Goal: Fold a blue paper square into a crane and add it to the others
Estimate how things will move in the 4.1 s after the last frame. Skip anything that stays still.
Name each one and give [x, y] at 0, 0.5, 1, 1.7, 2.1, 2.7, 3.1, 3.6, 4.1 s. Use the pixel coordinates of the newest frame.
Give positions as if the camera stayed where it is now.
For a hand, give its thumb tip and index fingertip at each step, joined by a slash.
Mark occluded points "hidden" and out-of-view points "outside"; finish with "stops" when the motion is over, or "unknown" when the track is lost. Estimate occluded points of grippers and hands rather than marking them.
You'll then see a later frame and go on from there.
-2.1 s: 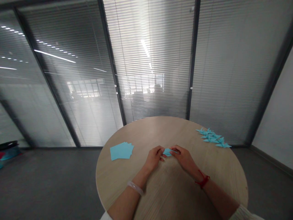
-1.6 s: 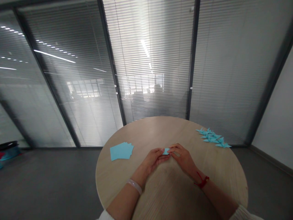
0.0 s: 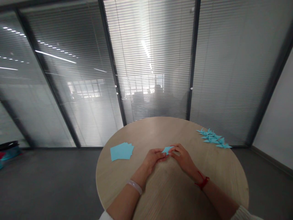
left hand: [168, 154]/[168, 152] [168, 155]/[169, 152] [170, 157]/[169, 152] [168, 155]/[169, 151] [169, 157]/[169, 152] [170, 156]/[168, 153] [171, 156]/[168, 149] [168, 154]/[163, 148] [165, 153]/[162, 147]

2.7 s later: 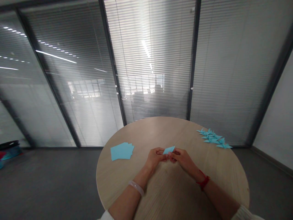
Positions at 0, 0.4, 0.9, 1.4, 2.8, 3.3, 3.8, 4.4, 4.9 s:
blue folded paper crane: [169, 150] [170, 150] [169, 149] [168, 149] [168, 152] [168, 155] [168, 156] [169, 153] [169, 151]
left hand: [171, 156]/[168, 153] [171, 156]/[168, 149] [169, 154]/[163, 147] [166, 152]/[163, 147] [169, 154]/[170, 155] [171, 155]/[171, 157] [169, 154]/[170, 157] [168, 151]/[169, 153] [168, 152]/[169, 150]
right hand: [169, 153]/[170, 157] [171, 152]/[171, 156] [171, 150]/[170, 156] [171, 150]/[169, 155] [170, 152]/[169, 152] [171, 152]/[169, 154] [171, 154]/[167, 155] [172, 150]/[168, 146] [171, 151]/[169, 151]

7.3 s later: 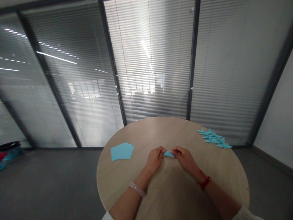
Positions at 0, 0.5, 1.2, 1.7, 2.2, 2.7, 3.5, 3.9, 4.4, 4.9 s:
blue folded paper crane: [168, 154] [170, 153] [166, 150] [167, 151] [167, 151] [167, 151] [164, 149] [166, 150] [166, 151] [168, 152]
left hand: [165, 150]/[166, 155] [166, 150]/[167, 154] [168, 151]/[164, 149] [169, 153]/[165, 151] [168, 154]/[165, 152] [169, 155]/[167, 153] [167, 153]/[165, 146] [169, 155]/[167, 147] [168, 155]/[167, 151] [167, 151]/[167, 150]
right hand: [172, 151]/[172, 155] [174, 149]/[173, 153] [172, 150]/[170, 148] [172, 151]/[170, 151] [171, 152]/[170, 152] [172, 152]/[171, 153] [169, 154]/[166, 153] [171, 151]/[168, 153] stops

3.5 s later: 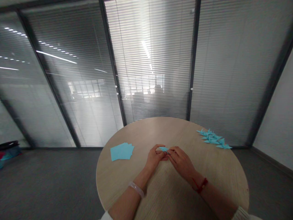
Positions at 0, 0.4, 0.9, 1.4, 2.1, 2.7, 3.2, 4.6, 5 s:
blue folded paper crane: [164, 150] [166, 151] [166, 152] [168, 152] [168, 153] [169, 153] [168, 154] [169, 157] [170, 157]
left hand: [167, 153]/[165, 147] [169, 155]/[167, 147] [168, 156]/[167, 152] stops

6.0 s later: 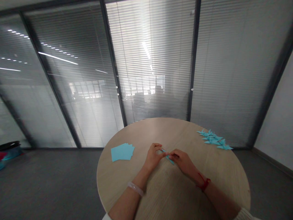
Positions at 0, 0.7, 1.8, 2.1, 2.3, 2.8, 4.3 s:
left hand: [167, 153]/[165, 153] [172, 157]/[169, 151] [170, 155]/[168, 154] [169, 154]/[168, 156] [169, 154]/[169, 156] [171, 155]/[170, 155] [168, 154]/[167, 158]

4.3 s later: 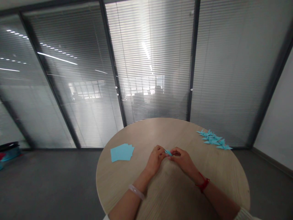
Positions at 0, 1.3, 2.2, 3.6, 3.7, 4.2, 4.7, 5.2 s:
blue folded paper crane: [168, 153] [168, 156] [169, 156] [169, 163] [169, 163] [169, 163] [166, 159] [166, 155]
left hand: [168, 154]/[167, 158] [167, 154]/[165, 158] [169, 153]/[168, 153] [170, 153]/[169, 153] [169, 153]/[168, 153] [168, 152]/[167, 155] [165, 148]/[164, 152] [168, 153]/[165, 149]
right hand: [169, 157]/[170, 155] [169, 154]/[170, 156] [168, 157]/[166, 158] [167, 159]/[166, 164] [166, 160]/[165, 164] [166, 161]/[165, 167] [166, 160]/[165, 165] [165, 157]/[166, 163]

